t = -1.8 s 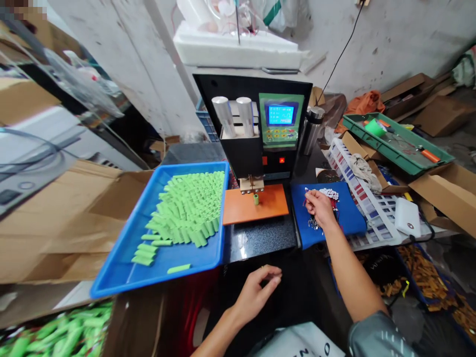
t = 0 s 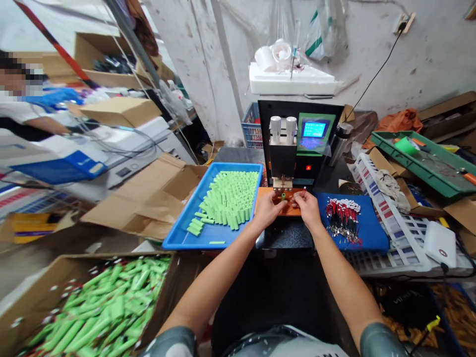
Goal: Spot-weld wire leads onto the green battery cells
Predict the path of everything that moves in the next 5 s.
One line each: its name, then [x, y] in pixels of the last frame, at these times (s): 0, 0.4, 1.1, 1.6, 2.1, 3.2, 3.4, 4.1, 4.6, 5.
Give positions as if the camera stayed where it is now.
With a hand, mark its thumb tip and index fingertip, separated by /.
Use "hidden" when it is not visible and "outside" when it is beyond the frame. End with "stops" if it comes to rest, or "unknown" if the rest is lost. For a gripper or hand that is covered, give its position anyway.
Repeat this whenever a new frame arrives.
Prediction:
green battery cell: [283, 197] [282, 195] [282, 195] [282, 195] [282, 195] [290, 204] [291, 206] [283, 205] [282, 198] [281, 196]
red and black wire lead with white plug: [292, 198] [289, 193] [288, 192] [288, 193] [288, 193] [293, 214] [295, 214] [292, 204] [289, 196] [289, 195]
left hand: [287, 201]/[287, 195] [285, 199]/[287, 194] [284, 199]/[285, 194] [285, 199]/[285, 194] [285, 198]/[286, 194] [294, 208]/[292, 206] [295, 209]/[293, 206] [290, 209]/[286, 199] [285, 201]/[286, 200] [284, 200]/[285, 196]
right hand: [293, 193]/[295, 197] [287, 191]/[288, 193] [285, 192]/[284, 192] [286, 192]/[285, 194] [286, 192]/[285, 193] [287, 220]/[289, 220] [284, 221]/[286, 223] [295, 201]/[296, 203] [290, 193]/[292, 197] [287, 191]/[289, 197]

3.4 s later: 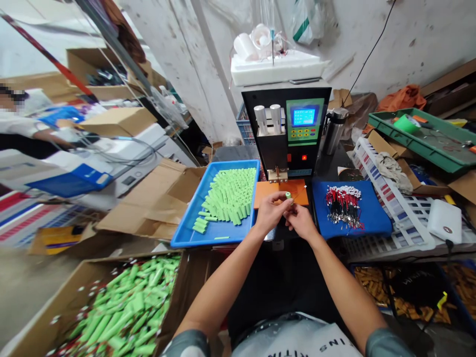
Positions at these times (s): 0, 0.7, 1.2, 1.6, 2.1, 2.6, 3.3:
green battery cell: [288, 196] [280, 196] [279, 189] stops
red and black wire lead with white plug: [292, 204] [288, 195] [286, 187] stops
left hand: [292, 199]/[290, 196] [287, 199]/[283, 190] [283, 193]/[284, 191] [282, 191]/[283, 187] stops
right hand: [282, 212]/[285, 214] [291, 191]/[292, 193] [285, 183]/[289, 188] [283, 182]/[286, 188] [286, 182]/[287, 188] [284, 182]/[284, 188] [282, 182]/[282, 187]

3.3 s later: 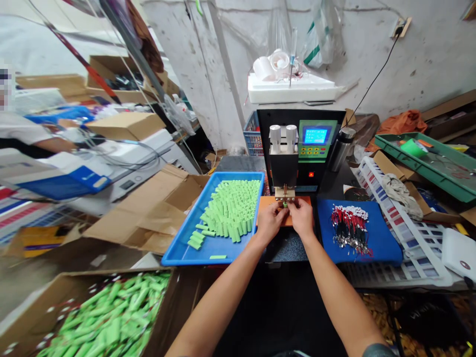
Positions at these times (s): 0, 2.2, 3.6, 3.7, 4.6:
red and black wire lead with white plug: hidden hidden [316, 219] [311, 221] [310, 233]
right hand: [288, 200]/[288, 205] [338, 205]/[337, 206] [316, 212]/[316, 216] [312, 215]/[311, 218] [304, 232]/[304, 235]

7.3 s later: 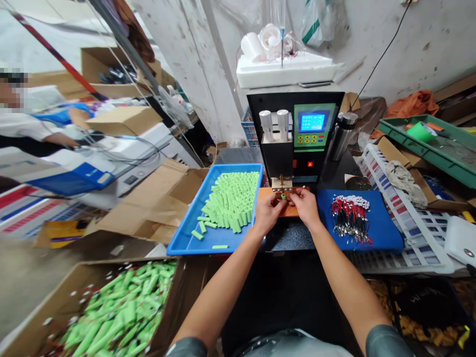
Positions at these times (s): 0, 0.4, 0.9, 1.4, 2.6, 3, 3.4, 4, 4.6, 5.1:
red and black wire lead with white plug: [291, 193] [289, 193] [290, 193] [289, 193] [295, 197] [298, 196] [290, 213] [293, 198] [290, 194] [289, 194]
green battery cell: [283, 197] [283, 197] [283, 196] [282, 196] [285, 201] [287, 203] [281, 208] [285, 198] stops
left hand: [287, 200]/[286, 198] [286, 200]/[286, 197] [286, 200]/[286, 197] [286, 200]/[285, 197] [289, 205]/[288, 205] [292, 208]/[290, 209] [285, 210]/[284, 203] [288, 202]/[289, 200] [286, 202]/[287, 197] [285, 201]/[286, 197]
right hand: [289, 193]/[290, 194] [286, 192]/[286, 193] [286, 193]/[285, 191] [286, 193]/[285, 192] [288, 214]/[291, 215] [282, 221]/[286, 224] [291, 211]/[292, 215] [292, 195]/[293, 200] unknown

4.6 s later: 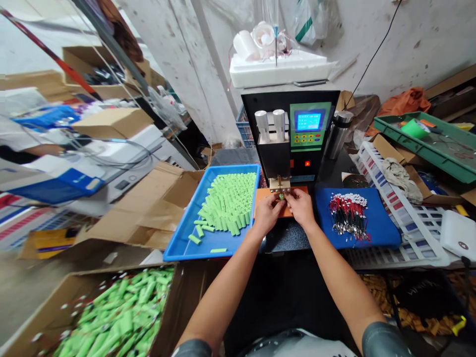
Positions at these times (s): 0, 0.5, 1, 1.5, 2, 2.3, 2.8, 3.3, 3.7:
red and black wire lead with white plug: [289, 194] [287, 194] [286, 194] [287, 195] [286, 208] [258, 230] hidden hidden hidden
green battery cell: [281, 197] [280, 197] [281, 197] [281, 198] [276, 214] [249, 234] hidden hidden hidden
red and black wire lead with white plug: hidden hidden hidden hidden hidden hidden [357, 186] [357, 185] [334, 199]
left hand: [285, 202]/[285, 197] [283, 202]/[285, 197] [283, 201]/[285, 198] [285, 201]/[285, 197] [279, 217]/[278, 217] [254, 239]/[251, 235] [139, 286]/[143, 276] [114, 306]/[96, 300] [289, 232]/[287, 222]

